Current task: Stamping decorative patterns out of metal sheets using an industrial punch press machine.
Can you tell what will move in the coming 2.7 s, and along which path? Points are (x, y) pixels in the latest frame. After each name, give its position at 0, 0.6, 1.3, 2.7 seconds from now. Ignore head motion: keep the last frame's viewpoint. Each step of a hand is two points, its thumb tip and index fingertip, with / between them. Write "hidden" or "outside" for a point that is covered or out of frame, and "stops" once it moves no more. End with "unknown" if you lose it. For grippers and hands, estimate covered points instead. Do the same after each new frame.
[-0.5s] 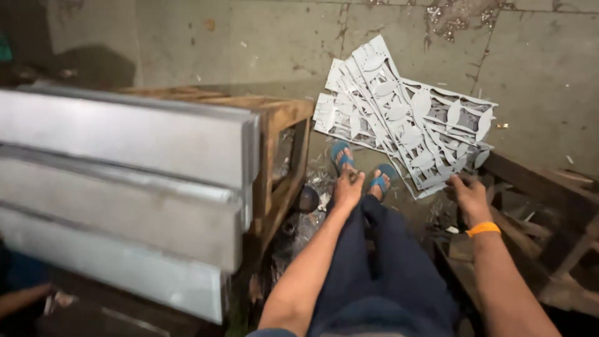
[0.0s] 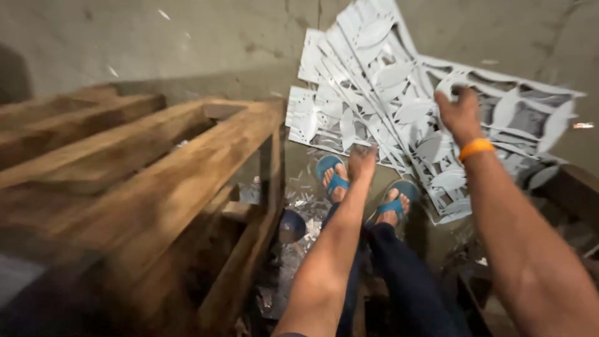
bunch of punched metal scrap sheets: (410, 105) (407, 78) (414, 95) (419, 124)
left hand: (376, 148)/(365, 153) (397, 109)/(379, 114) (401, 115)/(397, 116) (386, 147)/(375, 149)
right hand: (436, 92)/(453, 87) (415, 70)/(438, 54) (415, 72)/(433, 62) (405, 84)/(421, 65)

